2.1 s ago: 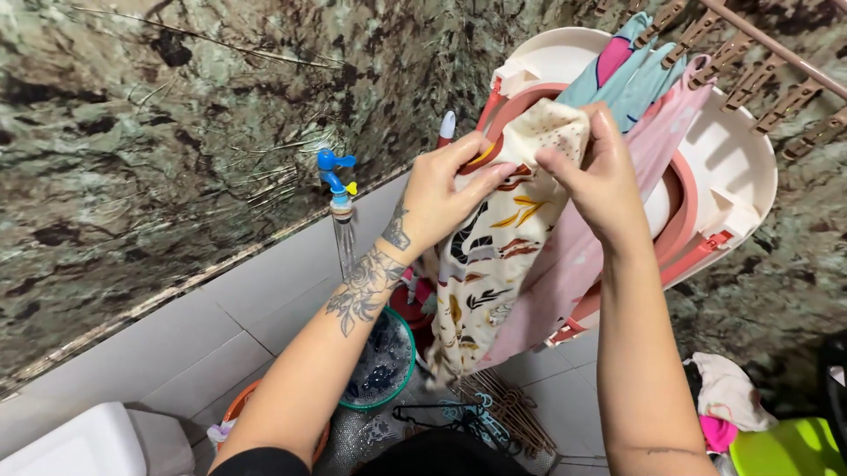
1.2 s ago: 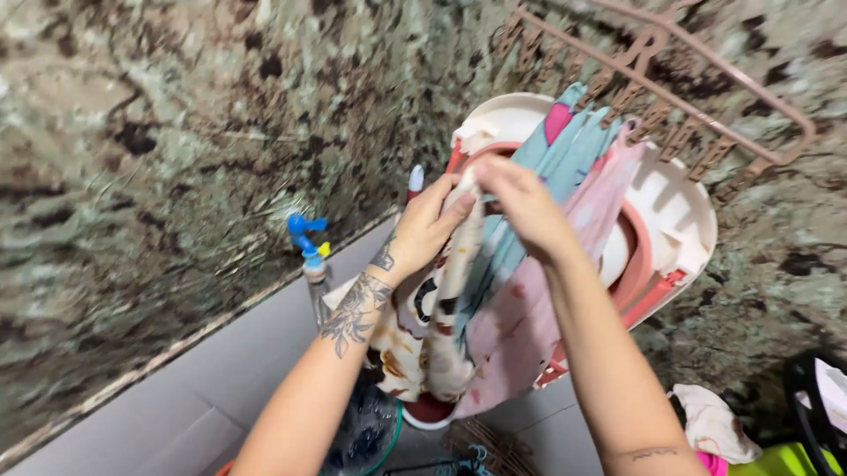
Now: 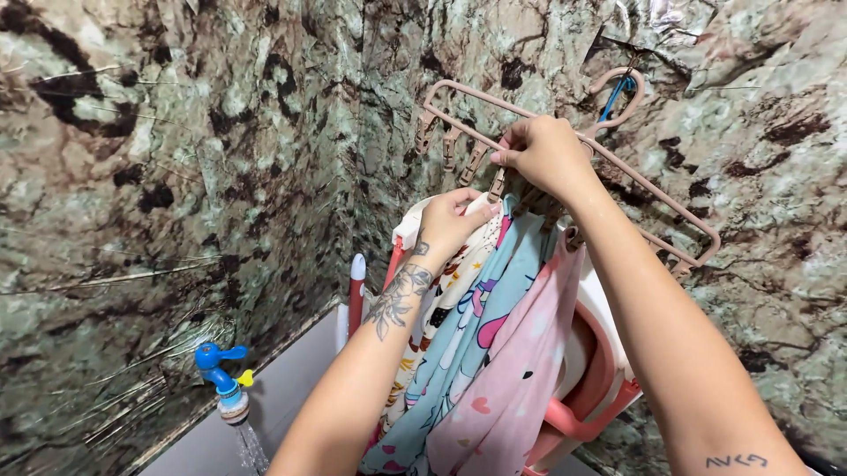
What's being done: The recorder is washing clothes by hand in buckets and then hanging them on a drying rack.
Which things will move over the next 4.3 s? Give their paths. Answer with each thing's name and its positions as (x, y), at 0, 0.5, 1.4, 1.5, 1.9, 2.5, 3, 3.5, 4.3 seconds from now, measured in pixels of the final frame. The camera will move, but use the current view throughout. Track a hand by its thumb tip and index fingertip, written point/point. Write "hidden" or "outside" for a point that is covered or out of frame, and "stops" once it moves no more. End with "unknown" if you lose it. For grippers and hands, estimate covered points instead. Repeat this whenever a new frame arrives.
cream cloth with colorful rainbow and leaf print: (439, 307) (438, 307) (435, 313) (436, 311) (455, 351) stops
left hand: (495, 208)/(486, 205) (478, 189)/(483, 186) (478, 174)/(483, 173) (477, 173)/(482, 173) (478, 215)/(474, 199) (381, 317)/(384, 309) outside outside outside
right hand: (493, 160)/(509, 154) (489, 160)/(510, 154) (500, 182)/(501, 155) (500, 180)/(502, 155) (496, 184)/(495, 140) (438, 243)/(442, 249) outside outside unknown

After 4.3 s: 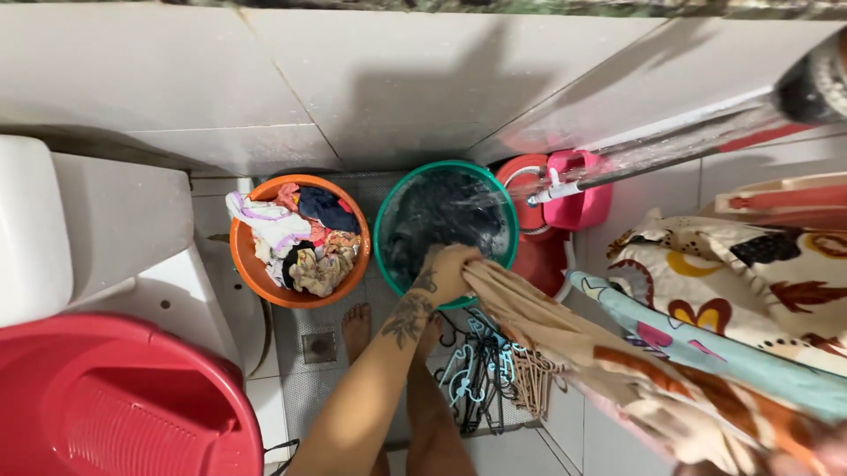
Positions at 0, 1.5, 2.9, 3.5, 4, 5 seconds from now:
beige cloth with orange rainbow print: (635, 370) (483, 279) (499, 301) (498, 286) (475, 282) hidden
left hand: (474, 289)/(479, 257) (486, 260)/(486, 229) (440, 234)/(465, 251) (519, 265)/(504, 272) (496, 249)/(491, 279) unknown

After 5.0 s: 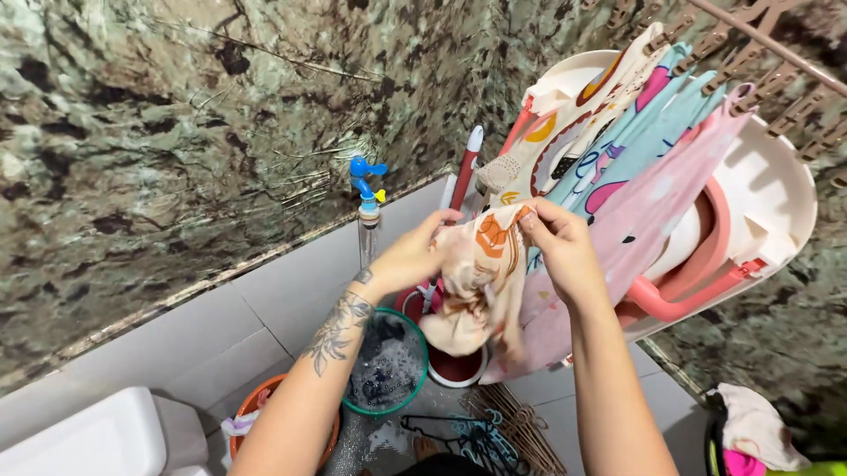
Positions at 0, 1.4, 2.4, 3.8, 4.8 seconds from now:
beige cloth with orange rainbow print: (479, 275) (529, 238) (483, 253) (517, 318) (544, 125)
left hand: (445, 240)/(448, 217) (515, 248)/(505, 176) (429, 108)/(428, 94) (483, 212)/(468, 203) (605, 23)/(608, 29)
right hand: (526, 212)/(514, 210) (600, 187)/(580, 192) (651, 240)/(648, 234) (588, 256)/(581, 250) (672, 1)/outside

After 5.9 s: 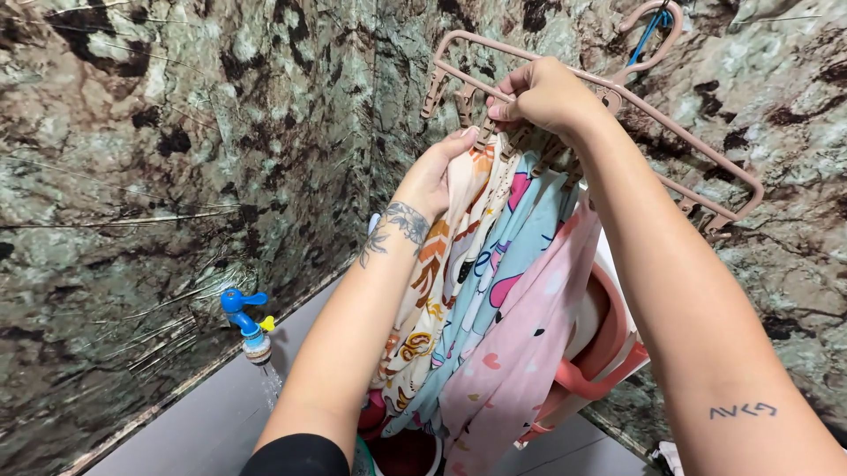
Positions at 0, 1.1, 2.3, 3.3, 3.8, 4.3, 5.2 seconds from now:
beige cloth with orange rainbow print: (434, 258) (492, 286) stops
black garment: hidden hidden hidden hidden (332, 444) (324, 442) outside
left hand: (470, 131)/(476, 129) (280, 459)/(292, 449) outside outside outside outside outside
right hand: (493, 113)/(496, 110) (332, 449)/(331, 452) (332, 428)/(336, 426) (350, 471)/(353, 470) (327, 420)/(328, 414) (322, 470)/(327, 447) (338, 469)/(321, 439)

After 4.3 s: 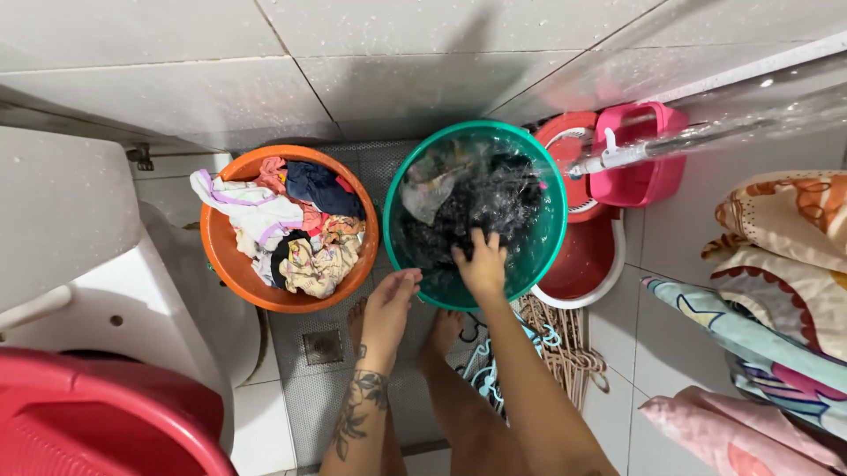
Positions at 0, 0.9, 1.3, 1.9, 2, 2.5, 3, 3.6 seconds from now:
black garment: (479, 218) (485, 264) (487, 274) (449, 251) (440, 245) (483, 275) (465, 232) (679, 346)
left hand: (407, 276)/(418, 270) (501, 308)/(490, 286) (460, 296)/(453, 262) (420, 263)/(423, 255) (424, 261)/(424, 255) (415, 229)/(409, 200) (473, 279)/(461, 284) (543, 304)/(527, 216)
right hand: (455, 251)/(476, 228) (548, 307)/(563, 240) (541, 306)/(554, 270) (448, 276)/(456, 258) (450, 279)/(456, 271) (549, 289)/(539, 269) (461, 276)/(465, 241) (822, 460)/outside

